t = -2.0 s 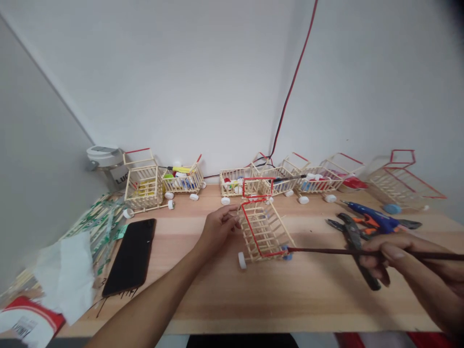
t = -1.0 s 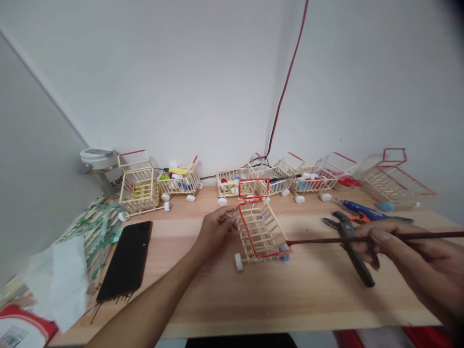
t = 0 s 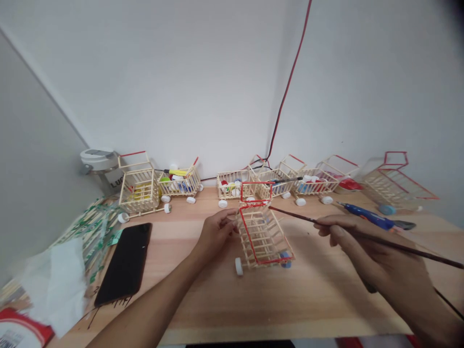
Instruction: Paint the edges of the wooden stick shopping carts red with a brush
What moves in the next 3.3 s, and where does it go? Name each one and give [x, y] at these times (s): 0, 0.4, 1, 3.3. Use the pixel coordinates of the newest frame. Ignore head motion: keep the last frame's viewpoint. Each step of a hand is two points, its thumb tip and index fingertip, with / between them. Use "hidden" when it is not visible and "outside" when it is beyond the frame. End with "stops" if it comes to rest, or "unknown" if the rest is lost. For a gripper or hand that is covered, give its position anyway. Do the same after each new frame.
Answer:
long dark paintbrush: [359, 235] [367, 249] [364, 246] [377, 262]
right hand: [334, 232]/[321, 224] [351, 250]/[339, 241] [349, 246]/[337, 239] [386, 262]/[372, 254]

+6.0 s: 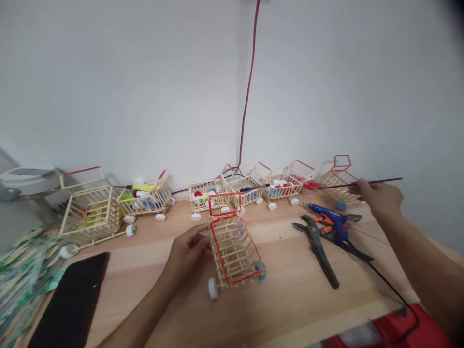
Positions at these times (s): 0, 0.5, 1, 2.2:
long dark paintbrush: hidden [377, 183] [331, 222] [314, 230]

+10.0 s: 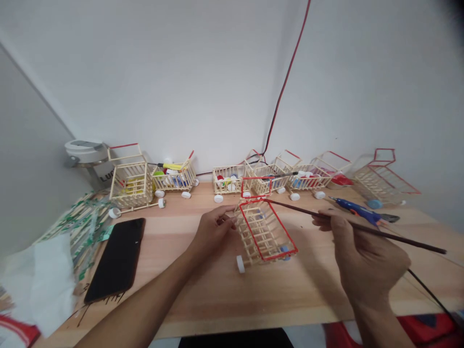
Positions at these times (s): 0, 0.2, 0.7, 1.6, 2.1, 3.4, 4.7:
long dark paintbrush: [355, 224] [354, 225] [359, 228] [359, 220] [362, 223] [323, 244] [360, 226]
right hand: [332, 218]/[323, 212] [333, 219]/[323, 212] [346, 226]/[332, 216] [340, 216]/[330, 210] [345, 218]/[331, 212] [301, 238]/[290, 228] [352, 228]/[342, 216]

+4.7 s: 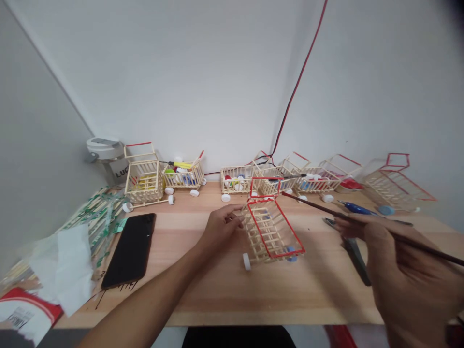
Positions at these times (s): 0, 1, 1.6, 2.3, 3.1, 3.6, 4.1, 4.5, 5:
long dark paintbrush: [370, 227] [363, 239] [330, 241] [360, 235] [343, 229] [334, 244] [338, 253] [355, 217] [326, 210]
wooden stick cart with red rim: [272, 228] [272, 229] [272, 227] [268, 226] [252, 213] [247, 210] stops
left hand: [244, 217]/[247, 207] [244, 218]/[247, 206] [243, 218]/[246, 206] [242, 216]/[245, 205] [232, 206]/[235, 196] [229, 203]/[230, 194] stops
right hand: [362, 229]/[351, 217] [343, 239]/[336, 227] [310, 237]/[299, 227] [336, 232]/[324, 222] [340, 227]/[325, 220] [336, 241]/[323, 239] [342, 250]/[326, 248] [341, 215]/[326, 208] [305, 206]/[297, 198]

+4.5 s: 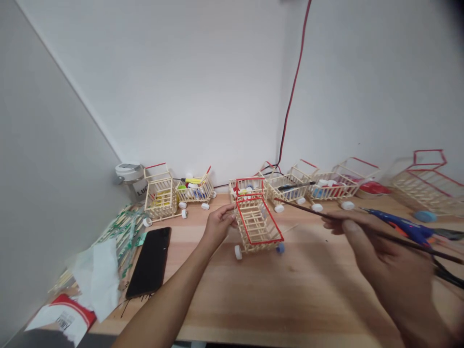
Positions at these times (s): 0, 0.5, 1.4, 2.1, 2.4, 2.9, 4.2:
long dark paintbrush: [362, 228] [334, 220] [332, 214] [333, 211] [338, 215] [330, 201] [296, 222]
right hand: [347, 226]/[332, 218] [311, 216]/[303, 209] [323, 213]/[312, 204] [322, 211]/[310, 203] [324, 212]/[313, 203] [321, 206]/[311, 195] [284, 220]/[274, 214]

